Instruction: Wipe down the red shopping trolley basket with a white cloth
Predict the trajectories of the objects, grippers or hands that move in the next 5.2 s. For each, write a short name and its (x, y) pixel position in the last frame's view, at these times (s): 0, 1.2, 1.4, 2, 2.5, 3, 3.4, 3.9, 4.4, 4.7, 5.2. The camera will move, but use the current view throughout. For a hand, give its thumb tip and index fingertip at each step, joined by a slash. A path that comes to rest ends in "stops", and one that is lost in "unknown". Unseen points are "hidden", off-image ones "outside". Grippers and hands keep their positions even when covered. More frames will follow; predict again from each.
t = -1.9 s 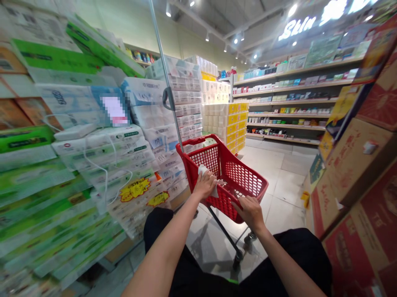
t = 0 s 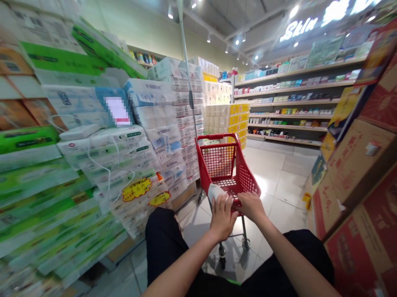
white cloth: (216, 194) (227, 211) (228, 210) (225, 209) (236, 219) (235, 208) (235, 206) (241, 205) (225, 193) (217, 188) (234, 195)
left hand: (235, 213)/(233, 198) (231, 205)/(226, 203) (233, 207)/(227, 204) (226, 207)/(225, 203) (236, 214)/(237, 207) (237, 201)/(238, 195) (235, 198)/(236, 192) (238, 197)/(238, 192) (222, 187)/(223, 184) (215, 183)/(215, 179) (242, 200)/(239, 194)
right hand: (235, 203)/(240, 202) (235, 204)/(234, 204) (236, 204)/(235, 205) (237, 208)/(239, 205) (245, 212)/(244, 213) (246, 208)/(245, 207) (246, 207)/(248, 209) (251, 208)/(252, 208) (249, 204)/(257, 207) (247, 203)/(256, 206) (244, 202)/(247, 204)

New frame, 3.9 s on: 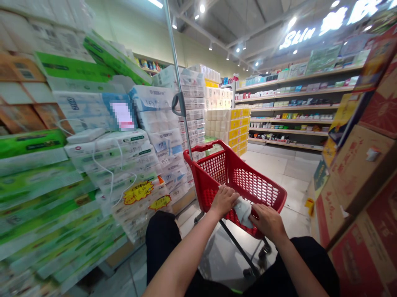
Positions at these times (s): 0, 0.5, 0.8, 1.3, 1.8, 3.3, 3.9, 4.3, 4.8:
white cloth: (242, 210) (226, 198) (218, 193) (236, 200) (215, 192) (227, 208) (230, 205) (252, 214) (251, 214)
left hand: (239, 202)/(239, 197) (223, 192)/(224, 188) (216, 187)/(216, 183) (243, 205)/(240, 199) (213, 187)/(214, 181) (229, 201)/(229, 198) (238, 223)/(234, 202) (221, 198)/(225, 192) (230, 201)/(232, 198)
right hand: (253, 213)/(254, 213) (250, 209)/(258, 212) (249, 208)/(257, 212) (246, 207)/(249, 209) (241, 208)/(246, 211) (244, 214)/(251, 211) (243, 205)/(234, 194) (224, 210)/(225, 205) (248, 209)/(251, 212)

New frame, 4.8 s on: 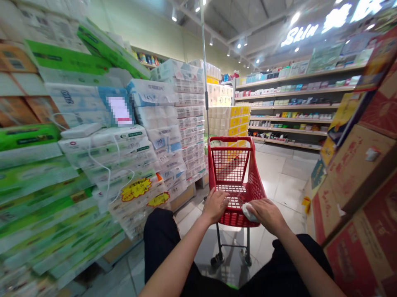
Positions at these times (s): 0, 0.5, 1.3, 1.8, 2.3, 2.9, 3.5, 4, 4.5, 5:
red shopping trolley: (234, 180) (233, 179) (224, 180) (224, 180) (231, 180) (238, 181) stops
white cloth: (250, 212) (242, 209) (232, 210) (235, 191) (232, 196) (229, 192) (251, 179) (230, 194) (247, 183) (221, 193)
left hand: (229, 199)/(232, 196) (225, 198)/(228, 197) (217, 203)/(218, 209) (216, 201)/(214, 207) (207, 196)/(206, 202) (219, 203)/(216, 203) (217, 204)/(213, 205) (214, 203)/(211, 203) (215, 203)/(211, 203) (204, 197)/(207, 187)
right hand: (248, 207)/(250, 210) (229, 209)/(231, 207) (229, 212)/(226, 206) (236, 190)/(233, 187) (233, 195)/(230, 191) (228, 191)/(228, 189) (252, 183)/(248, 176) (219, 199)/(219, 191) (240, 189)/(237, 181) (212, 203)/(207, 191)

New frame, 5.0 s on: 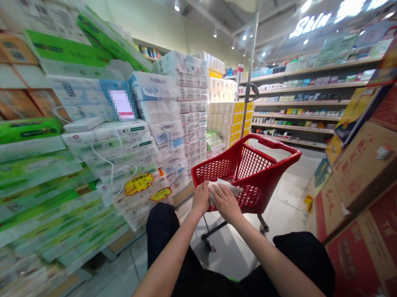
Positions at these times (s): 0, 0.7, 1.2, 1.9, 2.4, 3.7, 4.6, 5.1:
white cloth: (223, 189) (241, 187) (262, 183) (261, 178) (237, 189) (260, 176) (255, 184) (244, 202)
left hand: (206, 193)/(209, 183) (218, 198)/(220, 184) (208, 195)/(207, 187) (215, 198)/(217, 188) (217, 203)/(219, 186) (212, 201)/(209, 199) (225, 208)/(222, 200) (221, 203)/(219, 195)
right hand: (214, 199)/(209, 187) (230, 191)/(225, 181) (250, 186)/(245, 177) (254, 185)/(249, 174) (224, 195)/(219, 185) (250, 181)/(249, 173) (252, 186)/(248, 183) (238, 206)/(236, 200)

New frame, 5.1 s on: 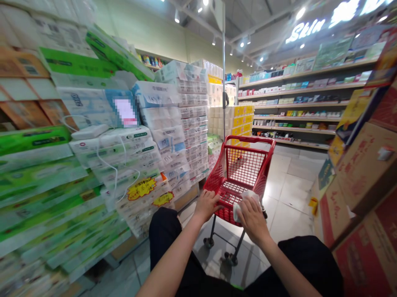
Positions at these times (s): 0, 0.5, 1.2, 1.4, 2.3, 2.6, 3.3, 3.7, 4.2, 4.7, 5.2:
red shopping trolley: (239, 181) (235, 178) (230, 176) (228, 177) (229, 180) (229, 180) (228, 182) (224, 182) (219, 182) stops
white cloth: (246, 205) (253, 202) (246, 201) (248, 203) (248, 208) (249, 206) (268, 208) (254, 197) (261, 196) (253, 193) (255, 191)
left hand: (224, 207)/(221, 199) (229, 208)/(227, 200) (226, 202)/(228, 200) (231, 207)/(233, 204) (233, 211)/(230, 196) (237, 208)/(234, 194) (233, 190)/(232, 188) (232, 192)/(232, 191) (233, 194)/(234, 189) (230, 190)/(234, 184) (223, 191)/(227, 183)
right hand: (240, 209)/(238, 204) (237, 204)/(238, 203) (232, 200)/(235, 201) (237, 205)/(239, 204) (240, 207)/(240, 207) (239, 207)/(242, 206) (267, 209)/(265, 203) (236, 193)/(238, 193) (261, 197)/(261, 195) (235, 191)/(235, 189) (255, 191)/(258, 192)

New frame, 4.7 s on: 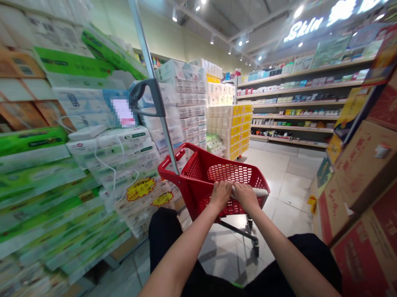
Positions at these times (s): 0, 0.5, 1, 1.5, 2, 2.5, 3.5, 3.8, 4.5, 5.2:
red shopping trolley: (216, 182) (215, 183) (218, 184) (226, 184) (224, 184) (227, 185) (225, 184) (229, 185) (232, 185) (232, 184)
white cloth: (251, 192) (253, 190) (256, 194) (243, 191) (263, 192) (245, 190) (240, 190) (250, 186) (232, 185) (237, 188)
left hand: (228, 189)/(232, 184) (221, 190)/(225, 183) (217, 193)/(217, 186) (223, 189)/(225, 181) (226, 193)/(226, 180) (224, 188)/(228, 179) (223, 190)/(227, 181) (215, 187)/(218, 177) (218, 187)/(220, 176) (218, 185)/(214, 179)
right hand: (234, 190)/(234, 189) (253, 190)/(256, 191) (256, 195)/(259, 194) (229, 190)/(232, 189) (260, 194)/(263, 192) (228, 189)/(230, 187) (232, 190)/(232, 188) (243, 187)/(246, 186) (228, 185)/(229, 183) (230, 186)/(233, 186)

